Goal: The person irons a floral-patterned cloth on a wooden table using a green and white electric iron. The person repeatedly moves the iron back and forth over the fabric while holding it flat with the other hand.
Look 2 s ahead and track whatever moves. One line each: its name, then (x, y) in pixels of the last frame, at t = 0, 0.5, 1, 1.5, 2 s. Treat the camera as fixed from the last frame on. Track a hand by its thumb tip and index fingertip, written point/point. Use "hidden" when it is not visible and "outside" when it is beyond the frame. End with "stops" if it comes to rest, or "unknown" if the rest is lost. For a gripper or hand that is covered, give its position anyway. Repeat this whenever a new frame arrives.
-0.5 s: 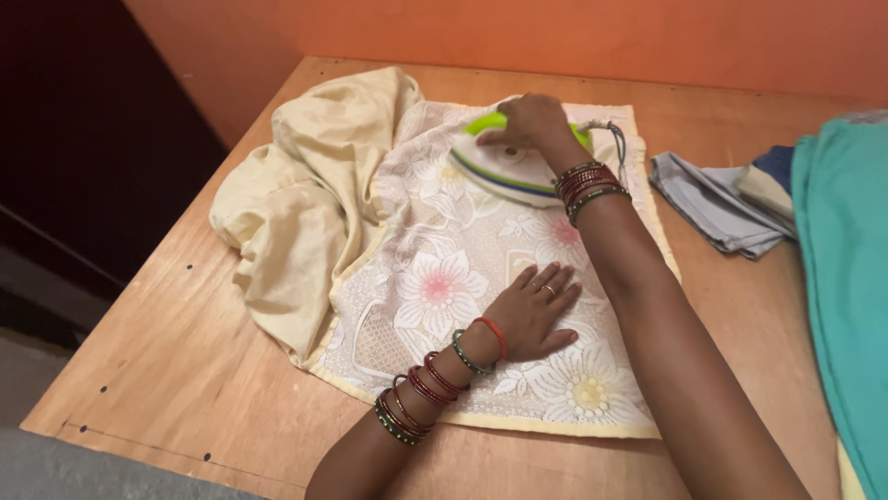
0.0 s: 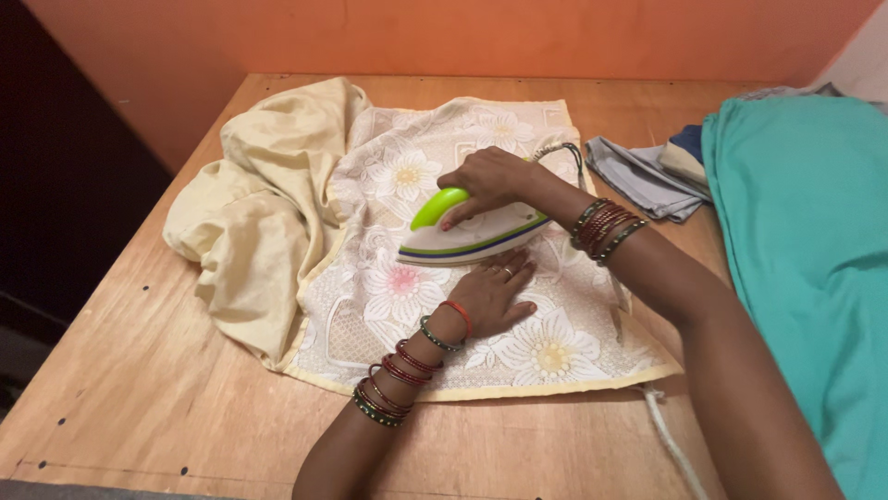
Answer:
green and white electric iron: (475, 226) (451, 172) (538, 150) (463, 180) (489, 251)
left hand: (533, 308)/(530, 261) (521, 303)/(521, 270) (389, 235)/(371, 212) (417, 256)/(373, 212) (417, 241)/(377, 209)
right hand: (446, 230)/(458, 196) (409, 160)/(431, 134) (503, 123)/(538, 114) (418, 155)/(457, 150) (444, 225)/(478, 212)

